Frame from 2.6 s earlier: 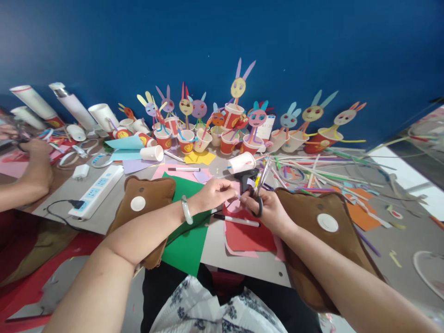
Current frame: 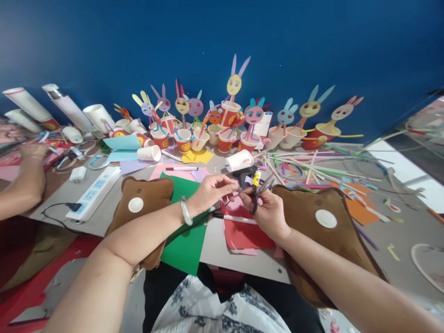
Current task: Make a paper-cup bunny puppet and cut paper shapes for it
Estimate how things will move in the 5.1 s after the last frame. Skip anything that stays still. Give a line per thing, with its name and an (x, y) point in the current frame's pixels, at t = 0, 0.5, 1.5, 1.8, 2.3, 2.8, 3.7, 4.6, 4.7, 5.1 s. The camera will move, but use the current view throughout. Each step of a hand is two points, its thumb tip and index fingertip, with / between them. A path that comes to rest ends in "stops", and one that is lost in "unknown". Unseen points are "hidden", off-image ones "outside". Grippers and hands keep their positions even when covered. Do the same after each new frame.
left hand: (244, 185)/(237, 190) (245, 192)/(239, 188) (245, 197)/(240, 190) (246, 197)/(239, 192) (243, 197)/(239, 195) (242, 190)/(236, 185) (241, 194)/(236, 184) (239, 189)/(237, 181) (239, 186)/(237, 178) (243, 189)/(238, 185)

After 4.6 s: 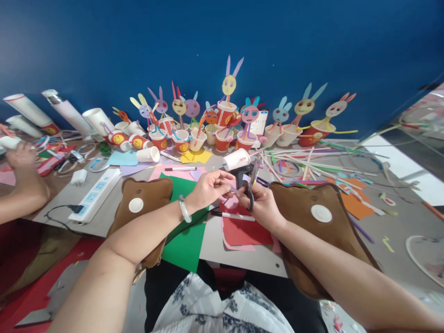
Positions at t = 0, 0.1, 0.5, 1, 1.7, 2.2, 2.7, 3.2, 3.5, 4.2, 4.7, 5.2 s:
black-handled scissors: (250, 184) (251, 184) (256, 182) (253, 184) (253, 185) (253, 185) (255, 184) (254, 185) (257, 183) (248, 189) (235, 192) (233, 192)
small lilac paper piece: (233, 191) (234, 190) (237, 187) (235, 188) (235, 186) (235, 189) (236, 186) (234, 186) (236, 185) (228, 182) stops
left hand: (236, 187)/(234, 180) (235, 184)/(234, 177) (240, 187)/(235, 183) (238, 184)/(235, 188) (232, 178)/(228, 182) (240, 187)/(233, 192) (239, 187)/(234, 187) (234, 181)/(230, 184) (235, 182)/(232, 184) (231, 179)/(228, 184) (227, 181)/(225, 182) (226, 182)/(225, 183)
right hand: (236, 194)/(239, 198) (236, 193)/(240, 197) (236, 191)/(240, 196) (236, 192)/(239, 197) (237, 192)/(240, 196) (236, 191)/(238, 198) (236, 191)/(240, 197) (235, 193)/(238, 198) (238, 190)/(240, 197) (233, 195)/(236, 198) (224, 203)/(232, 209) (223, 206)/(235, 212)

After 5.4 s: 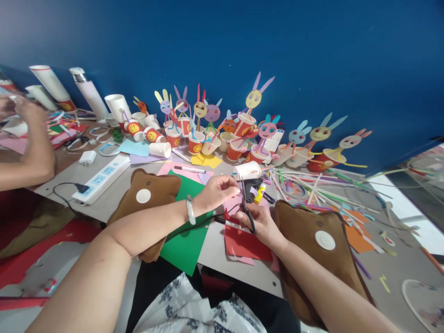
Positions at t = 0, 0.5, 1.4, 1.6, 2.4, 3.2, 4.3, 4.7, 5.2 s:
black-handled scissors: (245, 201) (244, 200) (244, 198) (244, 199) (244, 197) (245, 199) (248, 200) (263, 196) (266, 198)
small lilac paper piece: (240, 187) (240, 187) (239, 185) (239, 185) (238, 186) (238, 185) (237, 186) (239, 185) (248, 198)
left hand: (239, 190)/(238, 191) (239, 191)/(238, 191) (240, 190)/(237, 190) (239, 190)/(237, 190) (239, 190)/(236, 189) (238, 191)/(235, 189) (236, 191)/(234, 190) (241, 185)/(236, 188) (251, 196)/(245, 199)
right hand: (234, 214)/(241, 221) (233, 214)/(242, 223) (233, 212)/(243, 223) (233, 212)/(243, 221) (235, 211)/(252, 220) (236, 213)/(254, 220) (239, 213)/(259, 220) (249, 201)/(256, 215) (249, 201)/(251, 214)

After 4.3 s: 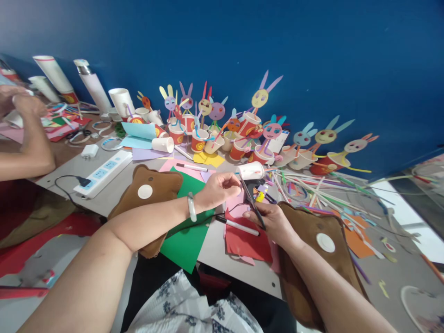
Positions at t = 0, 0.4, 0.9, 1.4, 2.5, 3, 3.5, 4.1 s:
black-handled scissors: (250, 200) (266, 196) (269, 199) stops
small lilac paper piece: (241, 185) (242, 185) (251, 198) (252, 200) (250, 200) (250, 199) (251, 199) (250, 204)
left hand: (239, 190)/(238, 189) (244, 185)/(239, 187) (255, 196)/(248, 199) (257, 201)/(250, 203) stops
right hand: (241, 213)/(261, 220) (252, 201)/(258, 215) (252, 201)/(253, 214) (253, 202)/(254, 215) (251, 204)/(252, 213) (250, 203)/(250, 211) (251, 203)/(254, 216) (251, 203)/(254, 217)

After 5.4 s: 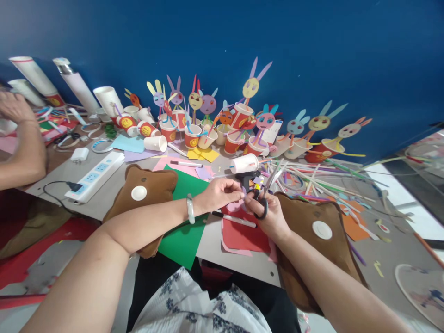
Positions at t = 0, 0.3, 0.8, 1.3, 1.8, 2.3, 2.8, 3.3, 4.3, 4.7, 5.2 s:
small lilac paper piece: (244, 193) (244, 196) (243, 195) (235, 178) (242, 199) (244, 193) (243, 195) (245, 197) (245, 191) stops
left hand: (249, 195)/(241, 198) (248, 196)/(242, 196) (248, 191)/(240, 195) (242, 180)/(236, 185) (246, 196)/(240, 198) (245, 187)/(239, 191) (245, 192)/(242, 196) (249, 194)/(242, 197) (246, 187)/(239, 191) (253, 193)/(243, 194) (254, 193)/(241, 198)

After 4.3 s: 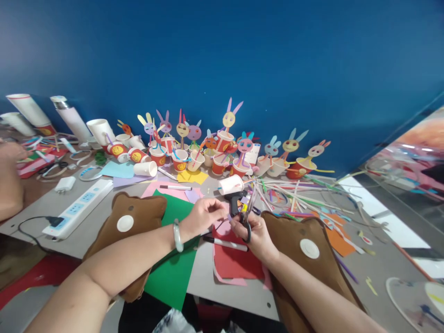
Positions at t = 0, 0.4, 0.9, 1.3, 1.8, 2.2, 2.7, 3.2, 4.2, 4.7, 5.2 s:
black-handled scissors: (246, 215) (250, 210) (247, 211) (247, 212) (240, 215) (229, 218) stops
small lilac paper piece: (230, 215) (232, 217) (230, 217) (230, 217) (224, 209) (223, 207) stops
left hand: (230, 210)/(225, 214) (237, 216)/(228, 218) (237, 217)/(227, 221) (237, 218)/(226, 221) (227, 209)/(223, 212) (226, 206)/(222, 208) (224, 207)/(221, 208) stops
right hand: (229, 223)/(234, 228) (233, 216)/(235, 223) (229, 219)/(234, 226) (230, 219)/(234, 227) (226, 224)/(229, 226) (220, 233)/(223, 231) (219, 236)/(223, 237) (220, 235)/(226, 240) (221, 231)/(230, 243) stops

